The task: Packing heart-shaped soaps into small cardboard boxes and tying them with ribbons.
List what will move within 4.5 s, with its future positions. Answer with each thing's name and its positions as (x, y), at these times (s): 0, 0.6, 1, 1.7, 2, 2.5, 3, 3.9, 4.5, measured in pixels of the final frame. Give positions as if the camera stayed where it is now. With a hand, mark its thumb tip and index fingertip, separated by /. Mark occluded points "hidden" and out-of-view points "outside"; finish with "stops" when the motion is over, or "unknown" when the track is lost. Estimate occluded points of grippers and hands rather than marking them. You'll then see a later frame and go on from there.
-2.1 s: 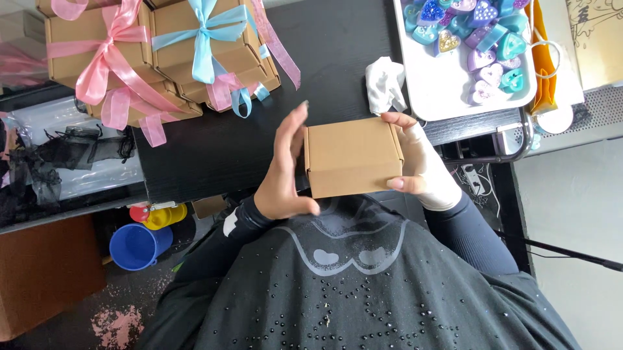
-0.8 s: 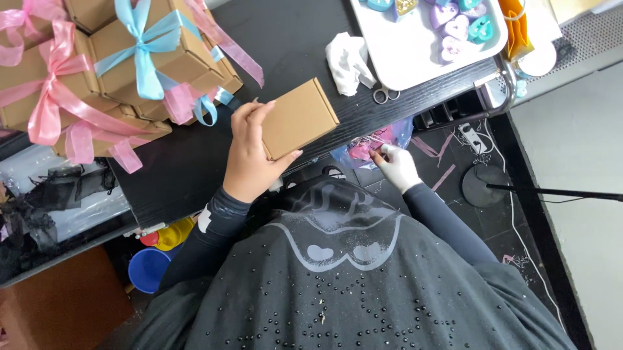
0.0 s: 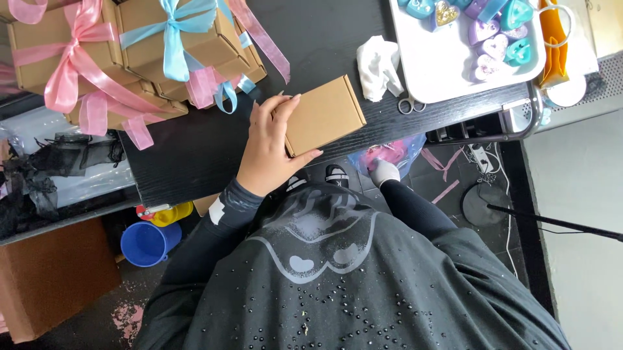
small brown cardboard box: (322, 116) (322, 111) (318, 111) (314, 111) (314, 111) (314, 111) (314, 111) (315, 110) (295, 134)
sheer pink ribbon: hidden (393, 154) (403, 161) (403, 174) (372, 184) (336, 156) (318, 183) (303, 166) (293, 171)
left hand: (318, 152)/(295, 97) (322, 154)/(285, 88) (320, 152)/(272, 87) (297, 143)/(261, 90) (356, 194)/(354, 151) (276, 156)/(265, 168) (317, 190)/(322, 150) (282, 172)/(296, 168) (287, 148)/(295, 136)
right hand: (370, 170)/(375, 163) (389, 157)/(394, 159) (404, 137)/(409, 142) (405, 153)/(407, 159) (373, 184)/(369, 182) (396, 156)/(393, 128) (340, 188)/(327, 163) (336, 137)/(310, 65) (319, 187)/(326, 70)

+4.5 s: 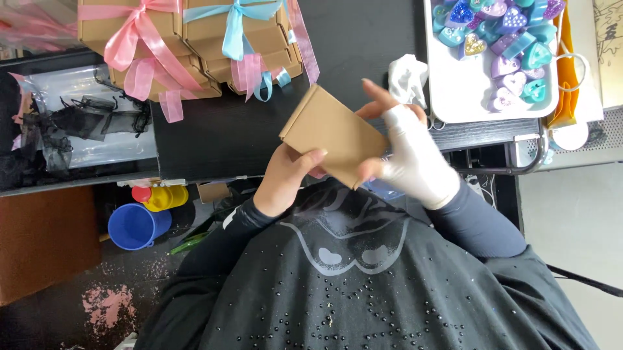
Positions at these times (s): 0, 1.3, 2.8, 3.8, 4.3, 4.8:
sheer pink ribbon: (319, 173) hidden (367, 122) (394, 130) (381, 133) (372, 131)
left hand: (319, 150)/(325, 140) (320, 139)/(286, 93) (349, 179)/(364, 107) (349, 174)/(365, 131) (361, 176)/(370, 127) (362, 157)/(369, 121)
right hand: (355, 189)/(373, 81) (345, 141)/(353, 93) (385, 78)/(352, 88) (437, 119)/(466, 65) (403, 123)/(431, 49) (328, 193)/(302, 171)

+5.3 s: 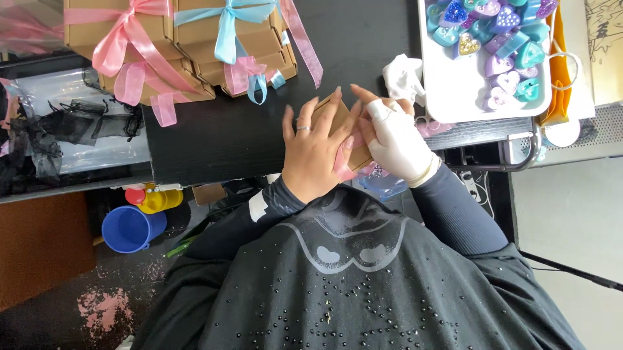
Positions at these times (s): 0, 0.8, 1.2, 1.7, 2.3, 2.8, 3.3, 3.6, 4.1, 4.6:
small brown cardboard box: (339, 136) (349, 134) (352, 139) (356, 144) (375, 161) (366, 161) (352, 165) (357, 170) (346, 178) (348, 184)
sheer pink ribbon: (350, 157) (355, 139) (356, 150) (363, 154) (394, 165) (385, 166) (372, 174) (376, 179) (363, 192) (364, 199)
left hand: (351, 141)/(356, 103) (323, 135)/(324, 103) (325, 134)/(324, 98) (319, 134)/(318, 103) (297, 168)/(310, 165) (298, 177)/(328, 173) (307, 162)/(329, 146) (312, 165)/(331, 145) (303, 159)/(329, 161) (308, 161)/(331, 165)
right hand: (366, 120)/(358, 99) (372, 138)/(383, 129) (376, 152)/(383, 161) (381, 157)/(396, 160) (420, 159)/(438, 162) (407, 160)/(426, 165) (421, 168)/(416, 175) (410, 181)/(364, 146) (400, 200)/(366, 176) (394, 212)/(354, 180)

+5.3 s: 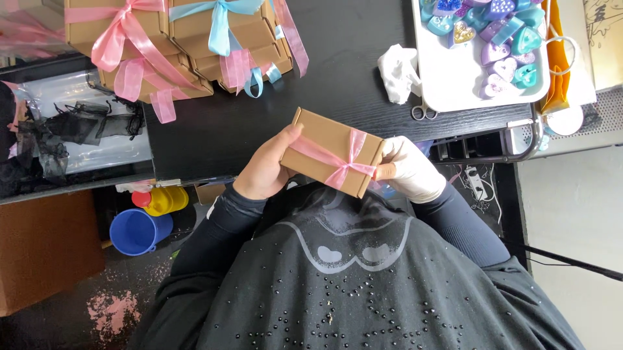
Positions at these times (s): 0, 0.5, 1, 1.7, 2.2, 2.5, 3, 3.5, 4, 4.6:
small brown cardboard box: (331, 153) (331, 161) (324, 150) (336, 131) (335, 129) (336, 129) (335, 136) (336, 134) (340, 136) (341, 128)
sheer pink ribbon: (347, 164) (344, 176) (339, 160) (352, 141) (353, 145) (349, 147) (344, 140) (348, 139) (349, 141) (358, 137)
left hand: (289, 125)/(315, 128) (307, 143)/(320, 129) (306, 140)/(317, 115) (326, 125)/(302, 96) (336, 167)/(358, 156) (352, 167)/(347, 168) (292, 103)/(263, 71) (342, 147)/(339, 133) (343, 138)/(355, 115) (349, 131)/(357, 109)
right hand: (378, 174)/(366, 165) (365, 183)/(354, 168) (366, 175)/(360, 166) (367, 133)/(372, 152) (365, 136)/(357, 148) (358, 137)/(355, 153) (362, 144)/(359, 165) (368, 139)/(361, 160) (366, 148)/(368, 158) (354, 154)/(366, 139)

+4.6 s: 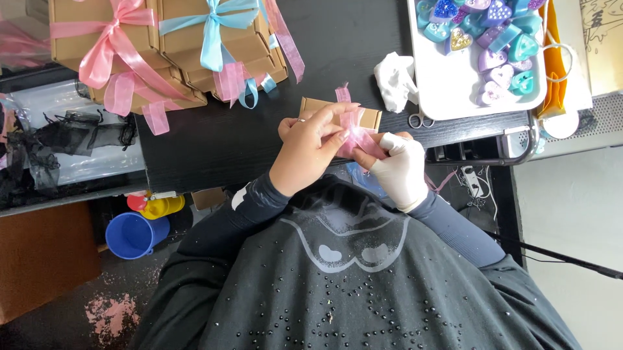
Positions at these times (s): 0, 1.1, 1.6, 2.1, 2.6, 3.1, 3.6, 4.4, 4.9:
small brown cardboard box: (339, 129) (344, 135) (359, 131) (361, 124) (359, 133) (360, 144) (358, 141) stops
sheer pink ribbon: (355, 138) (360, 161) (363, 150) (361, 144) (349, 143) (345, 151) (338, 151) (339, 151) (345, 153)
left hand: (346, 133)/(354, 111) (357, 164)/(366, 149) (351, 187)/(357, 187) (334, 178)/(338, 179) (305, 153)/(317, 157) (302, 153)/(312, 159) (306, 173)/(317, 178) (314, 156)/(323, 158) (335, 168)/(347, 166)
right hand: (352, 155)/(364, 140) (370, 165)/(359, 166) (397, 116)/(384, 142) (392, 121)/(364, 130) (390, 137)/(384, 149) (358, 162)/(376, 167) (347, 149)/(367, 152) (360, 149)/(367, 146) (365, 154)/(376, 147)

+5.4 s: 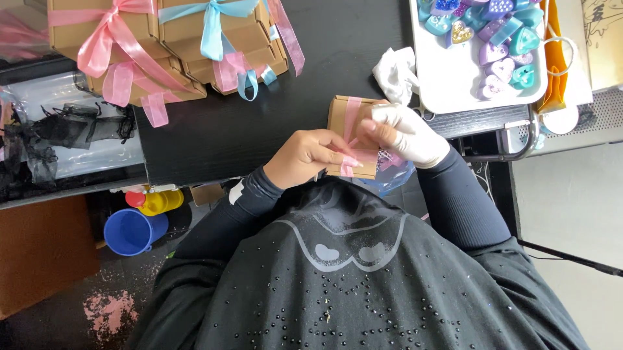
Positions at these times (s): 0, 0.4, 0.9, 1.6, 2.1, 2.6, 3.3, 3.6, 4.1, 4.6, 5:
small brown cardboard box: (354, 137) (355, 138) (356, 135) (352, 130) (350, 128) (349, 123) (344, 127) (341, 123) (344, 129) (342, 122) (342, 121)
left hand: (345, 171)/(355, 160) (345, 168)/(352, 160) (346, 158)/(359, 118) (346, 147)/(350, 144) (343, 152)/(352, 150) (343, 153)/(352, 149) (343, 157)/(351, 152) (347, 154)/(350, 151) (333, 156)/(347, 149) (346, 150)/(348, 143) (336, 144)/(336, 144)
right hand: (367, 127)/(378, 148) (373, 107)/(369, 121) (335, 163)/(346, 160) (360, 168)/(360, 164) (359, 158)/(362, 154) (357, 160)/(367, 155) (358, 159)/(378, 155) (356, 161)/(357, 148) (365, 149)/(370, 147) (352, 204)/(349, 194) (358, 178)/(365, 170)

